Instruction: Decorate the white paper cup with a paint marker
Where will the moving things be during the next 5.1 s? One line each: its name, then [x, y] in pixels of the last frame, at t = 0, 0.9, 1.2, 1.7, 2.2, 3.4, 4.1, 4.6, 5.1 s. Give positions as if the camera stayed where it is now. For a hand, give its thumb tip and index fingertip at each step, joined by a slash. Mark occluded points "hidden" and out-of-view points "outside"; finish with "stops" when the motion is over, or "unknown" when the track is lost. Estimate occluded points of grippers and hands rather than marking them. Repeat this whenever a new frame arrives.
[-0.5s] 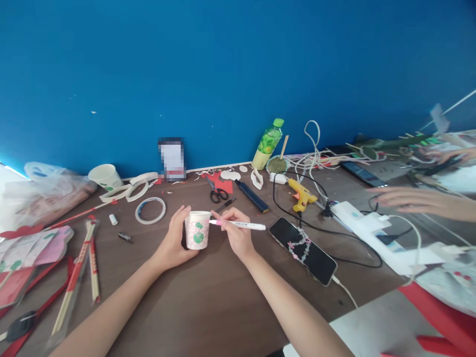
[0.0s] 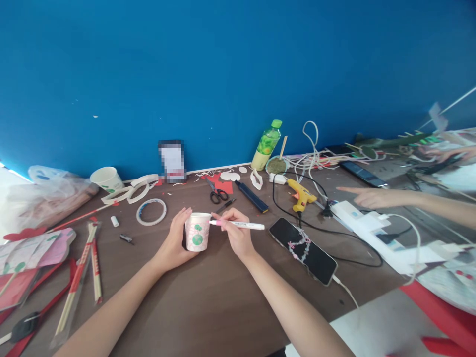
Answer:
white paint marker with pink tip: [238, 224] [243, 218] [281, 205] [264, 205] [283, 204] hidden [370, 169] [347, 180] [331, 190]
yellow hot glue gun: [301, 194] [301, 194] [301, 194] [301, 194] [301, 194] hidden [353, 165] [327, 178] [333, 184]
black power plug with cord: [326, 211] [326, 211] [326, 211] [326, 211] [326, 211] hidden [314, 212] [314, 212] hidden
right hand: [219, 219]/[223, 224] [237, 205]/[233, 202] [277, 198]/[282, 192] [262, 194]/[259, 190] [276, 203]/[277, 200] unknown

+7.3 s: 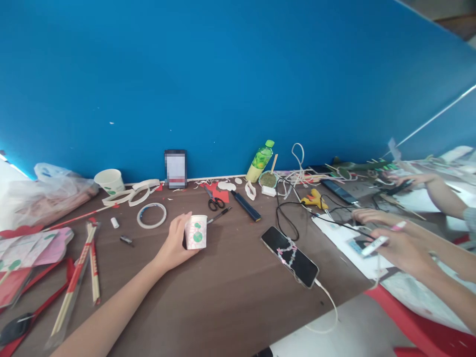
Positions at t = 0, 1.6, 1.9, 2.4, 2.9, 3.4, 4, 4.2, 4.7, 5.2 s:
white paint marker with pink tip: hidden hidden [373, 239] [371, 242] [348, 243] [299, 241] stops
black power plug with cord: hidden hidden [362, 234] [359, 240] hidden hidden [371, 243] [369, 242] [369, 240] [370, 238]

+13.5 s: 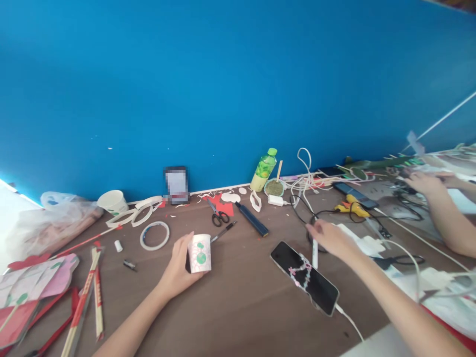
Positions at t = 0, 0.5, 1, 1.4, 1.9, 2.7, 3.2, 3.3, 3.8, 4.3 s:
white paint marker with pink tip: [315, 248] [276, 230] [250, 247] [249, 267] [245, 271] [244, 267] [247, 266] [247, 267] [248, 261] [245, 270]
right hand: [308, 224]/[310, 228] [272, 243]/[274, 235] [230, 243]/[232, 242] [220, 257]/[222, 261] [213, 261]/[218, 269] [214, 257]/[220, 264] [217, 254]/[224, 264] [217, 255]/[224, 265] [220, 254]/[222, 253] [214, 262]/[217, 267]

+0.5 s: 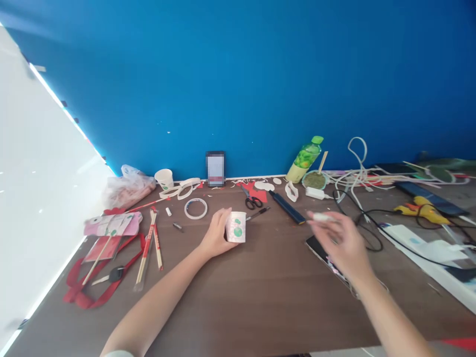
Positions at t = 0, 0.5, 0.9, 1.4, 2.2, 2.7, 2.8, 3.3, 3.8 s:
white paint marker with pink tip: [320, 217] [289, 229] [287, 246] [282, 250] [281, 246] [285, 246] [285, 247] [286, 242] [282, 249]
right hand: [317, 224]/[319, 218] [273, 218]/[274, 218] [263, 227]/[265, 231] [256, 230]/[261, 237] [257, 227]/[261, 235] [260, 226]/[265, 235] [260, 226]/[266, 236] [262, 226]/[264, 226] [256, 232]/[260, 235]

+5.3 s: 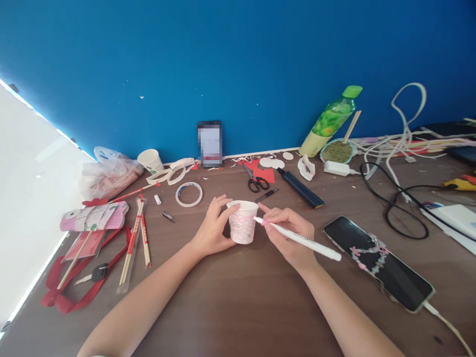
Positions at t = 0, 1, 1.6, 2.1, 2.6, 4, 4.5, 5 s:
white paint marker with pink tip: [297, 238] [293, 238] [296, 240] [301, 228] [296, 235] [301, 228] [295, 243] [295, 244]
right hand: [264, 221]/[269, 226] [261, 222]/[265, 229] [264, 221]/[270, 228] [272, 214]/[276, 221] [265, 219]/[269, 226] [273, 216]/[277, 224] [260, 225]/[264, 229] [260, 227]/[263, 232]

